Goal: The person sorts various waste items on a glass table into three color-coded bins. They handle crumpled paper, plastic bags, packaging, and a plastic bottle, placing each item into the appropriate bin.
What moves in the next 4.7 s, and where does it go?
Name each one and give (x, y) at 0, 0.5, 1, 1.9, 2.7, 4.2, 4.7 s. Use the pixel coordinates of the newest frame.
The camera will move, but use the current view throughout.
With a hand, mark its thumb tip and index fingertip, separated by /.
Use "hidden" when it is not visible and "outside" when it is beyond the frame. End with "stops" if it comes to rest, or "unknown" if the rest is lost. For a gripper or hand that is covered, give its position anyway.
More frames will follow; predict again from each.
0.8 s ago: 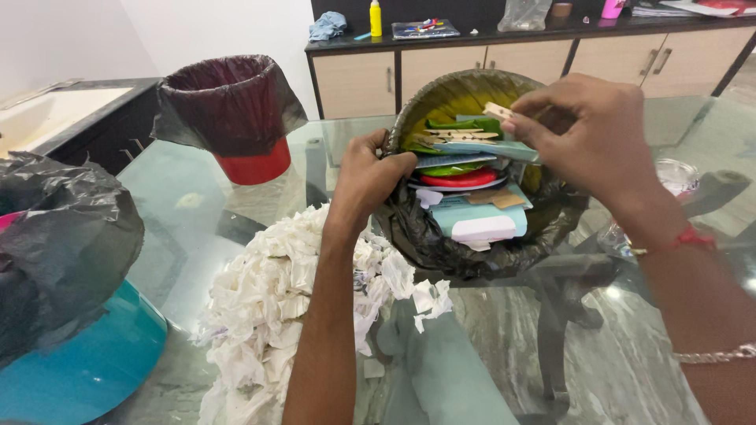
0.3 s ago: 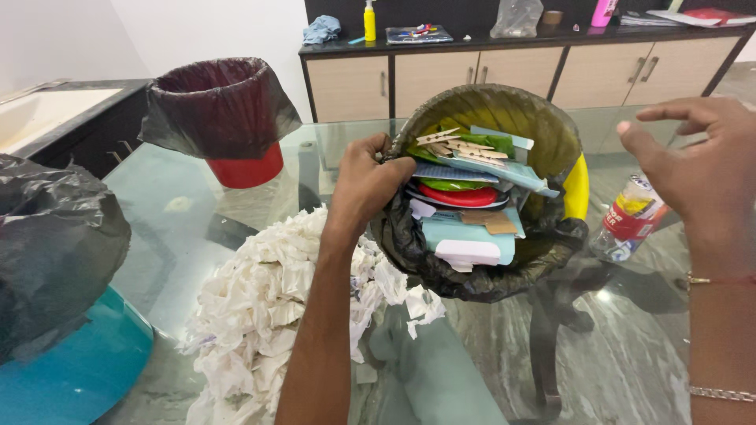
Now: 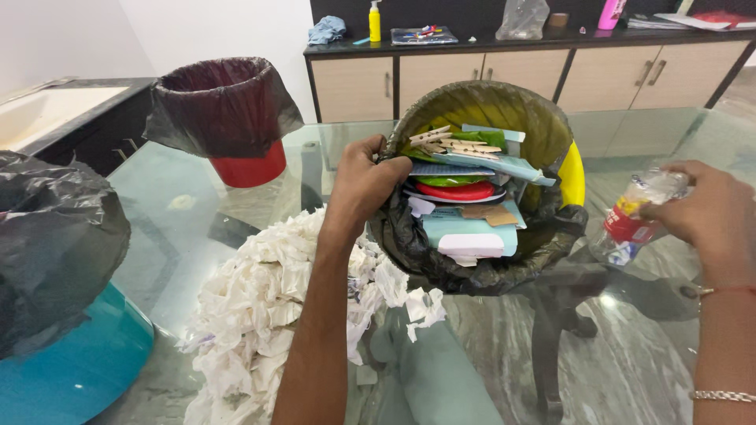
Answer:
yellow bin with black liner: (478, 191) (479, 182) (444, 163) (438, 164) (460, 179) (446, 171) (435, 170)
clear plastic bottle with red label: (635, 217) (674, 78) (540, 38) (503, 57) (452, 87) (432, 86) (432, 86)
left hand: (406, 162)/(404, 164) (400, 162)/(399, 167) (381, 142)/(380, 153) (375, 144)/(376, 155) (392, 148)/(387, 157) (430, 154)/(359, 92) (413, 171)/(397, 126)
right hand: (638, 218)/(665, 173) (674, 86)/(670, 76) (575, 65)/outside (520, 82)/(556, 15) (433, 119)/(438, 47) (521, 131)/(510, 128) (508, 131)/(502, 141)

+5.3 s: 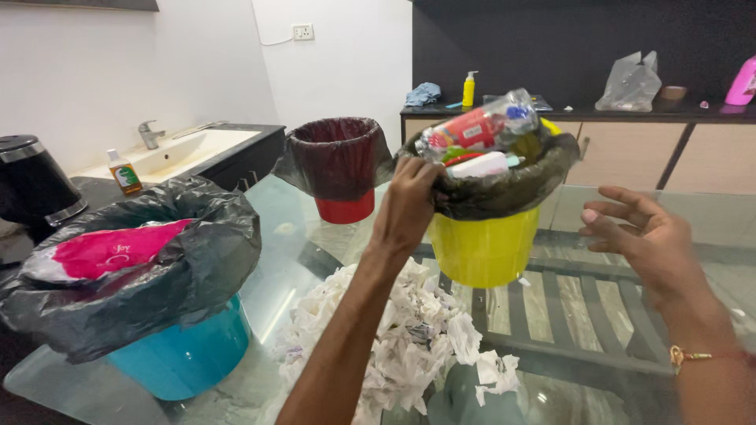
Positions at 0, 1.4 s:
yellow bin with black liner: (488, 201) (290, 224)
left hand: (432, 189)/(443, 170) (300, 204)/(286, 177)
right hand: (587, 217)/(602, 194) (576, 224)/(580, 224)

